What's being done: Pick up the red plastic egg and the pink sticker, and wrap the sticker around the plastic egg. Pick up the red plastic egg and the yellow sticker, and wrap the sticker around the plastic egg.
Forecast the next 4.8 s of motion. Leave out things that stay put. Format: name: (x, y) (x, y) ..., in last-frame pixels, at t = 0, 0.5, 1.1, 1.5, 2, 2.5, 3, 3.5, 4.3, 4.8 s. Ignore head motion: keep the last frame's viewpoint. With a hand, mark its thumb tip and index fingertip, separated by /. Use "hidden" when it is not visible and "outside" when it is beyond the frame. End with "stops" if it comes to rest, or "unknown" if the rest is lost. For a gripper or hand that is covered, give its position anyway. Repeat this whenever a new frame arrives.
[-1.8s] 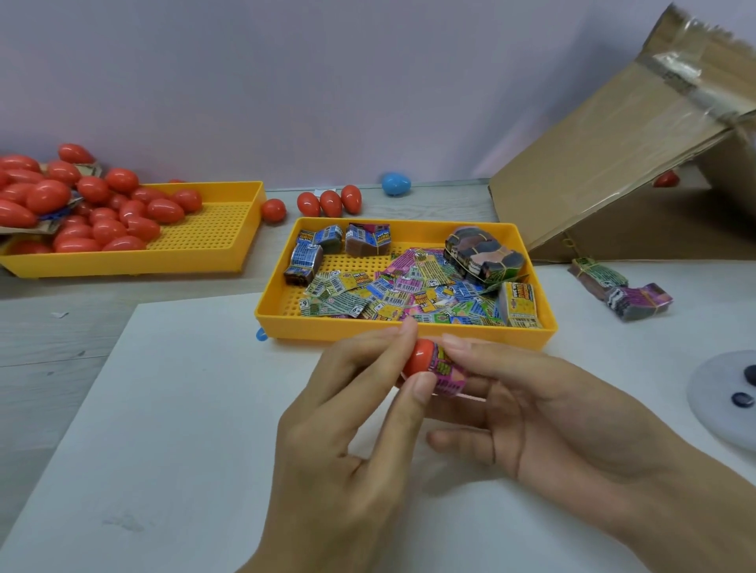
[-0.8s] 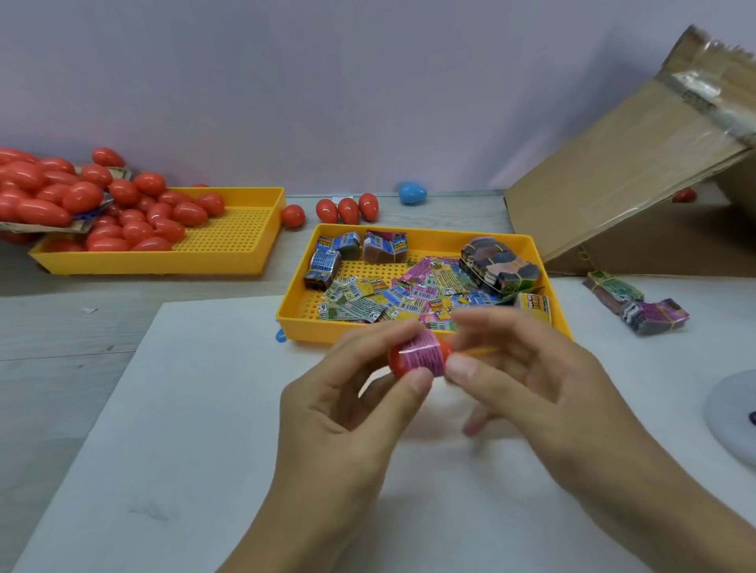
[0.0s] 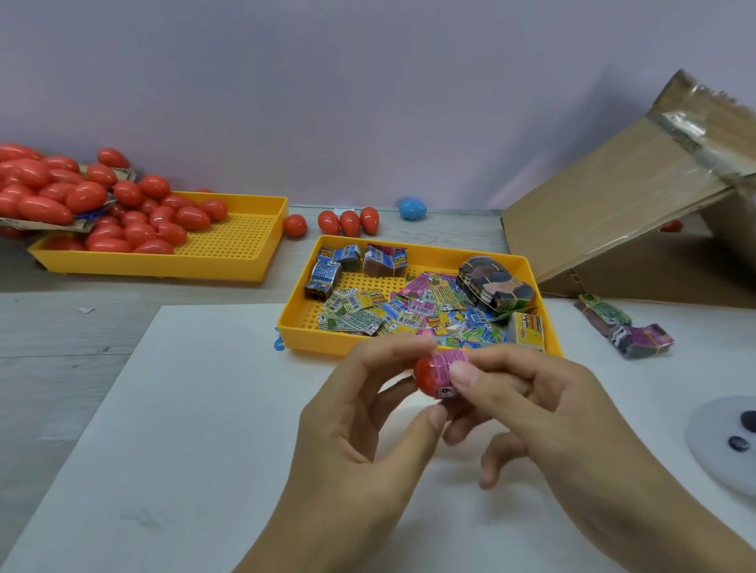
red plastic egg: (439, 373) (643, 308) outside hidden hidden hidden hidden hidden hidden hidden
pink sticker: (449, 372) (651, 306) outside hidden hidden hidden hidden hidden hidden hidden
red plastic egg: (193, 219) (193, 219) (193, 219) (193, 219) (207, 209) (427, 384) (434, 373) (432, 387) (412, 367) (426, 366)
left hand: (446, 408)/(433, 339) (411, 406)/(389, 326) (404, 386)/(385, 325) (184, 240)/(183, 215) (225, 214)/(220, 190) (462, 411)/(433, 363) (450, 402)/(422, 351) (417, 360)/(424, 383) (399, 341)/(413, 355) (412, 386)/(413, 328)

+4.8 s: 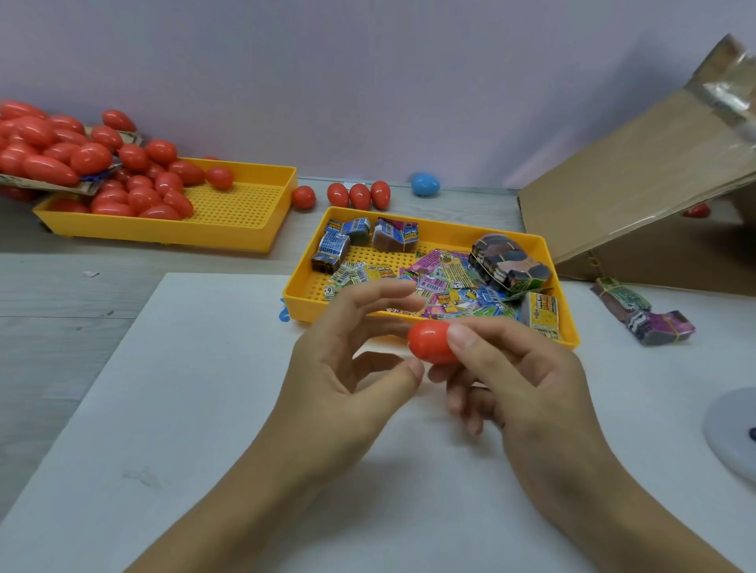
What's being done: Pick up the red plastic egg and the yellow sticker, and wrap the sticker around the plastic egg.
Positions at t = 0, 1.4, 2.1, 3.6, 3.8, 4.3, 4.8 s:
red plastic egg: (435, 341) (398, 316) (390, 319) (392, 350) (398, 351) (380, 333) (400, 336)
yellow sticker: hidden hidden hidden (438, 348) (446, 352) (456, 336) (444, 338)
left hand: (419, 361)/(423, 301) (400, 328)/(394, 299) (406, 330)/(390, 301) (442, 366)/(432, 367) (444, 372)/(435, 371) (393, 337)/(421, 307) (429, 361)/(426, 315)
right hand: (453, 337)/(431, 334) (474, 354)/(488, 334) (501, 326)/(498, 324) (473, 372)/(435, 336) (467, 374)/(451, 370) (469, 352)/(456, 337) (456, 362)/(439, 342)

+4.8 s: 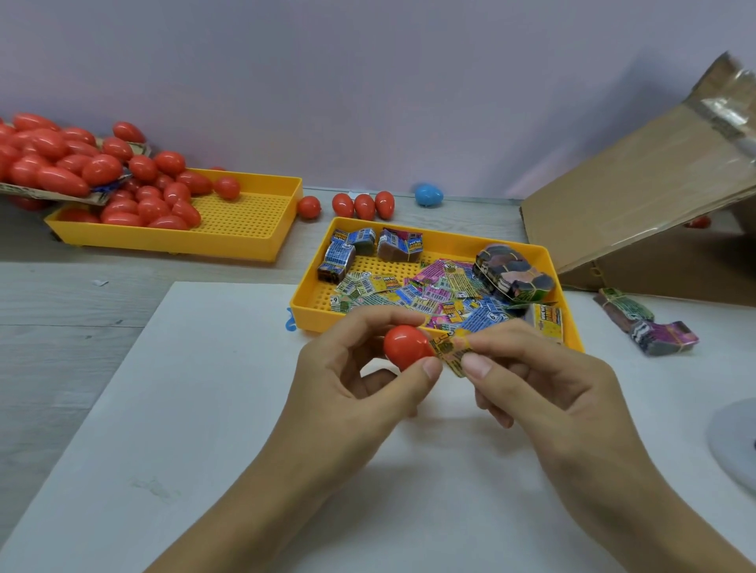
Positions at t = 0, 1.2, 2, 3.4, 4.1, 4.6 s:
red plastic egg: (408, 347) (418, 355) (413, 351) (431, 350) (451, 360) (461, 371)
yellow sticker: (451, 350) (454, 357) (450, 357) (459, 353) (477, 370) (489, 384)
left hand: (436, 372)/(433, 326) (432, 356)/(446, 315) (436, 364)/(435, 315) (440, 369)/(444, 313) (459, 372)/(461, 314) (466, 400)/(453, 334)
right hand: (464, 374)/(446, 354) (457, 371)/(455, 376) (480, 353)/(459, 353) (492, 325)/(433, 351) (473, 357)/(433, 355) (484, 356)/(437, 355)

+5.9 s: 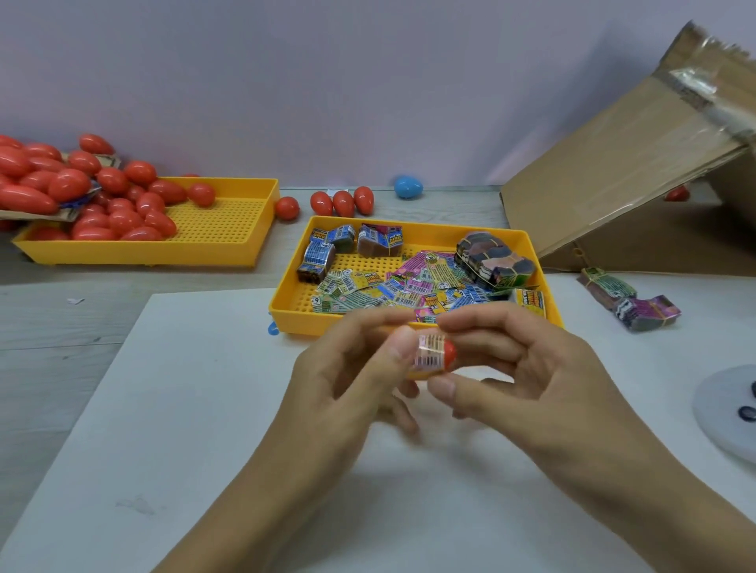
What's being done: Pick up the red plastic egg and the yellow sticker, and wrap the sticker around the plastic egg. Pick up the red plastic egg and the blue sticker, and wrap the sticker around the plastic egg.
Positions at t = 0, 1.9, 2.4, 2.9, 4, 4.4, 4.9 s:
red plastic egg: (201, 194) (201, 194) (201, 194) (201, 194) (211, 195) (237, 187) (300, 169)
left hand: (424, 347)/(427, 312) (405, 358)/(403, 311) (185, 182)/(183, 170) (183, 202)/(174, 192) (224, 212)/(216, 193) (216, 218)/(199, 220) (267, 130)/(294, 147)
right hand: (435, 392)/(435, 331) (414, 322)/(417, 365) (418, 342)/(406, 377) (402, 337)/(406, 373) (418, 339)/(399, 367) (402, 332)/(401, 369) (418, 317)/(401, 365)

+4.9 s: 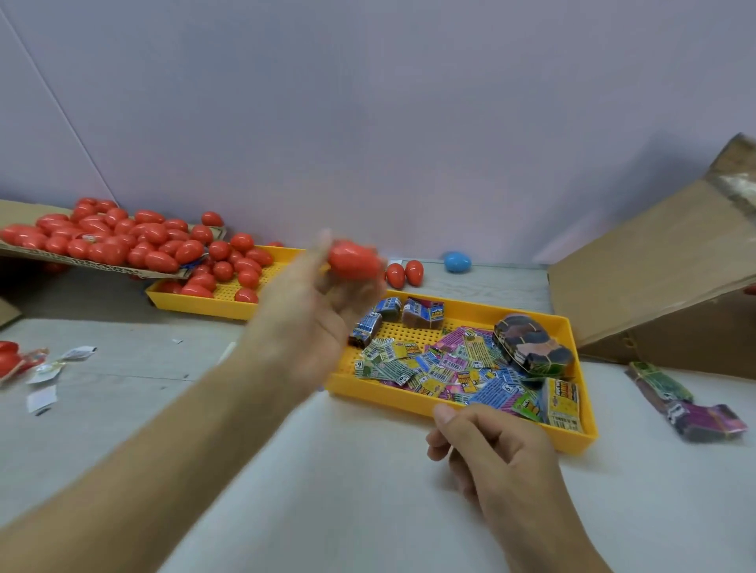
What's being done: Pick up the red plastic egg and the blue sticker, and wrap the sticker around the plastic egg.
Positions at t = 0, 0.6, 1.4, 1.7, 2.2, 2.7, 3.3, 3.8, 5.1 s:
red plastic egg: (354, 261) (454, 409) (445, 408) (436, 416) (447, 397) (438, 398) (406, 390) (419, 398) (435, 459)
blue sticker: (496, 390) (496, 390) hidden hidden hidden hidden (501, 387) (496, 402) (463, 519)
left hand: (332, 233)/(351, 245) (409, 377)/(436, 393) (439, 428)/(425, 362) (427, 383)/(437, 412) (424, 407)/(429, 384) (424, 393)/(428, 385) (395, 371)/(393, 375) (401, 382)/(406, 375) (461, 478)/(455, 450)
right hand: (436, 401)/(421, 442) (464, 389)/(453, 445) (455, 410)/(457, 396) (427, 444)/(437, 399) (453, 419)/(452, 389) (446, 434)/(453, 388) (471, 421)/(486, 416) (490, 408)/(489, 389) (474, 412)/(474, 463)

